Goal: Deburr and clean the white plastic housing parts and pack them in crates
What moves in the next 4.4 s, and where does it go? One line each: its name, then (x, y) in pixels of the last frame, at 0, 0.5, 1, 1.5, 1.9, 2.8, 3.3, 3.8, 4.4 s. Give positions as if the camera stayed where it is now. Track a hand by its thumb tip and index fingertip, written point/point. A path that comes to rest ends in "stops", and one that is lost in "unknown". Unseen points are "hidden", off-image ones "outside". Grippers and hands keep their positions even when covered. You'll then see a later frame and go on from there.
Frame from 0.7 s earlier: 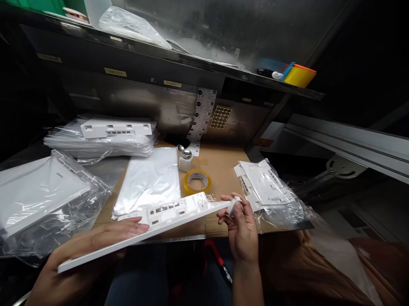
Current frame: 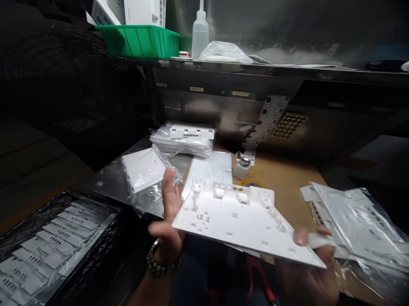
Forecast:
white plastic housing panel: (238, 221) (231, 214) (224, 209) (223, 210) (221, 210) (226, 216) (200, 213) (198, 227) (222, 241)
small white cleaning pad: (318, 241) (305, 233) (205, 252) (196, 258) (216, 256) (264, 250) (277, 243) (275, 221) (272, 205)
left hand: (147, 218)/(171, 169) (201, 200)/(217, 192) (207, 205)/(222, 193) (208, 210)/(214, 185) (207, 209)/(212, 181) (211, 215)/(217, 188) (176, 214)/(181, 194) (171, 227)/(175, 193) (195, 237)/(199, 202)
right hand: (327, 243)/(316, 233) (299, 234)/(291, 225) (210, 255)/(202, 250) (207, 261)/(197, 258) (209, 247)/(199, 242) (240, 244)/(233, 242) (288, 245)/(284, 236) (289, 227)/(283, 222) (291, 212)/(289, 205)

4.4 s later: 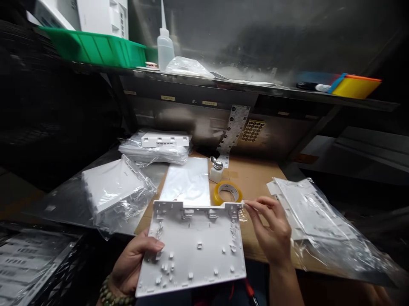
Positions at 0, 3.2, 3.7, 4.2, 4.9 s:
white plastic housing panel: (195, 247) (84, 294) (128, 271) (172, 249) (243, 231)
small white cleaning pad: (243, 203) (226, 193) (226, 193) (226, 193) hidden
red air blow gun: (248, 289) hidden (218, 274) (275, 204) (255, 193)
left hand: (166, 249)/(173, 211) outside/(77, 304) unknown

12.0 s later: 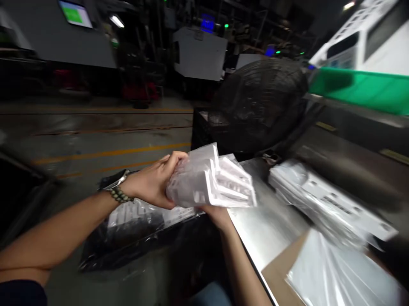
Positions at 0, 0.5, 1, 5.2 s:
stack of bagged white housings: (208, 182) (130, 225) (125, 233) (120, 261)
left hand: (177, 206)/(188, 163) (125, 228)/(133, 204) (134, 234)/(137, 221) (163, 303)/(167, 287)
right hand: (194, 205)/(199, 189) (145, 222)/(144, 223) (139, 231)/(143, 226) outside

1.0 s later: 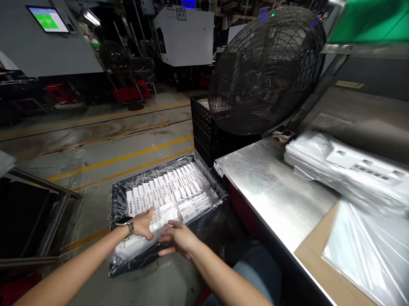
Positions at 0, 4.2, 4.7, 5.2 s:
stack of bagged white housings: (147, 233) (148, 263) hidden hidden
printed brown cardboard sheet: hidden outside (133, 223) (164, 202)
left hand: (156, 233)/(156, 220) (199, 299)/(200, 282) unknown
right hand: (160, 230)/(163, 224) outside (206, 204)/(210, 195) (196, 192)/(196, 183)

